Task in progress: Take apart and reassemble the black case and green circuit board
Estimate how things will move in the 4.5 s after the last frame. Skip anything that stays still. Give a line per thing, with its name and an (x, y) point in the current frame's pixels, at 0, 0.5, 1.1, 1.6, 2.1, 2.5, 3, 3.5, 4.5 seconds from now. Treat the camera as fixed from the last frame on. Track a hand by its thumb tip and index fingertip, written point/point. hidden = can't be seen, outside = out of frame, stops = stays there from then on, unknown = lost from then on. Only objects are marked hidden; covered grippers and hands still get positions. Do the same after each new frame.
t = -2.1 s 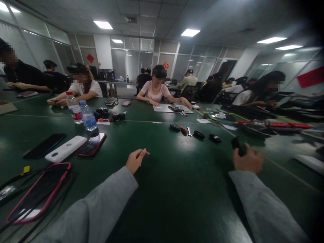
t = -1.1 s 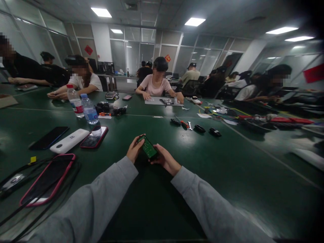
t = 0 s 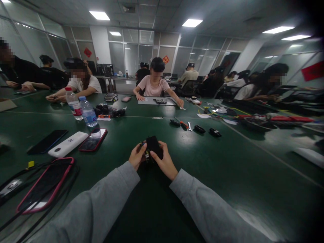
black plastic case: (154, 147) (159, 143) (156, 148) (158, 150) (156, 154) (156, 154) (156, 154) (157, 154) (153, 152)
green circuit board: (145, 150) (143, 146) (141, 146) (143, 146) (151, 145) (152, 144) (166, 138) (169, 140) (159, 145)
left hand: (146, 144)/(147, 142) (138, 139)/(143, 141) (135, 138)/(142, 142) (137, 138)/(142, 141) (144, 141)/(142, 140) (150, 145)/(143, 140) (143, 142)/(139, 139) (151, 156)/(151, 149) (144, 141)/(146, 145)
right hand: (153, 152)/(158, 142) (163, 144)/(162, 141) (161, 146)/(158, 146) (157, 152)/(156, 144) (155, 153)/(154, 142) (153, 155)/(156, 140) (170, 139)/(171, 132) (173, 135)/(169, 136) (158, 150)/(162, 138)

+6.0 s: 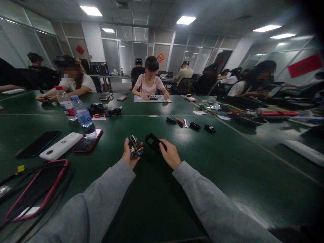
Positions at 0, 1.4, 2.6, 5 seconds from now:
black plastic case: (154, 144) (147, 146) (157, 138) (235, 143)
green circuit board: (135, 146) (142, 149) (158, 134) hidden
left hand: (128, 138)/(136, 139) (138, 141)/(142, 142) (144, 144)/(142, 134) (143, 146)/(140, 135)
right hand: (160, 144)/(156, 140) (143, 154)/(147, 144) (155, 138)/(164, 128) (238, 135)/(247, 127)

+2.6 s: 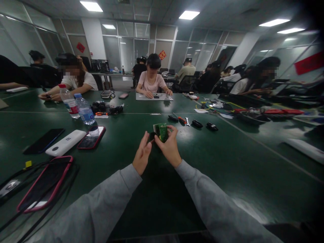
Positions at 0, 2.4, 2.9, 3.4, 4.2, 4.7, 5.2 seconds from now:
black plastic case: (160, 136) (238, 141) (237, 140) (235, 139) (147, 145) (151, 148) (150, 149)
green circuit board: (161, 132) hidden hidden hidden (147, 142) (150, 147) (149, 149)
right hand: (157, 136)/(166, 126) (241, 134)/(250, 126) unknown

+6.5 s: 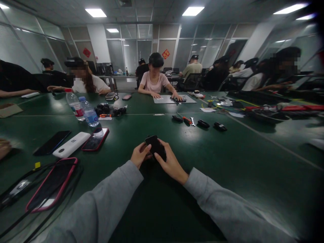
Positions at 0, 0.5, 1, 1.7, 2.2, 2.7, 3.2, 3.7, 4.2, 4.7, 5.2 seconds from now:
black plastic case: (156, 148) (159, 146) (164, 142) (163, 142) (160, 149) (161, 150) (161, 155) stops
green circuit board: (149, 151) (149, 148) (148, 145) (143, 144) (140, 146) (142, 146) (146, 145) (157, 147) (155, 147) (156, 149) (162, 142)
left hand: (151, 145)/(151, 142) (149, 144)/(149, 142) (144, 141)/(145, 140) (137, 137)/(144, 140) (135, 137)/(148, 141) (136, 137)/(150, 140) (139, 140)/(146, 138) (147, 144)/(150, 141) (151, 145)/(150, 142) (154, 147)/(151, 144) (141, 138)/(142, 137)
right hand: (158, 154)/(158, 140) (158, 154)/(163, 141) (165, 146)/(170, 136) (167, 143)/(167, 138) (163, 145)/(160, 142) (164, 146)/(159, 143) (158, 155)/(161, 139) (159, 155)/(159, 141) (160, 152)/(160, 140) (158, 156)/(155, 140) (164, 144)/(162, 135)

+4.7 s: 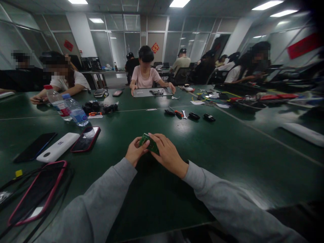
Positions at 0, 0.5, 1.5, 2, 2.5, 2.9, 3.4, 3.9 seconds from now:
black plastic case: (154, 148) (154, 148) hidden hidden (234, 125) (146, 142) (145, 143) (144, 145)
green circuit board: (150, 143) (156, 136) hidden hidden hidden (147, 139) (145, 143) (145, 145)
left hand: (148, 141)/(145, 138) (134, 134)/(135, 133) (134, 136)/(135, 135) (135, 138)/(136, 136) (136, 138)/(137, 136) (141, 139)/(138, 132) stops
right hand: (152, 150)/(149, 134) (158, 138)/(155, 129) unknown

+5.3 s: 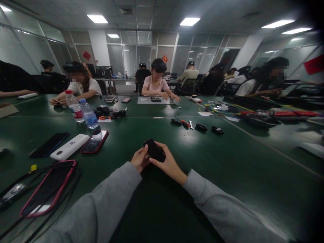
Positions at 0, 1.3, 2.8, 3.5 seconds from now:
black plastic case: (154, 151) (149, 154) (150, 155) (160, 145)
left hand: (147, 146)/(150, 147) (138, 142)/(153, 145) (140, 142)/(156, 146) (147, 146)/(152, 146)
right hand: (152, 160)/(155, 144) (150, 164)/(151, 146) (150, 163)/(151, 148) (159, 151)/(165, 140)

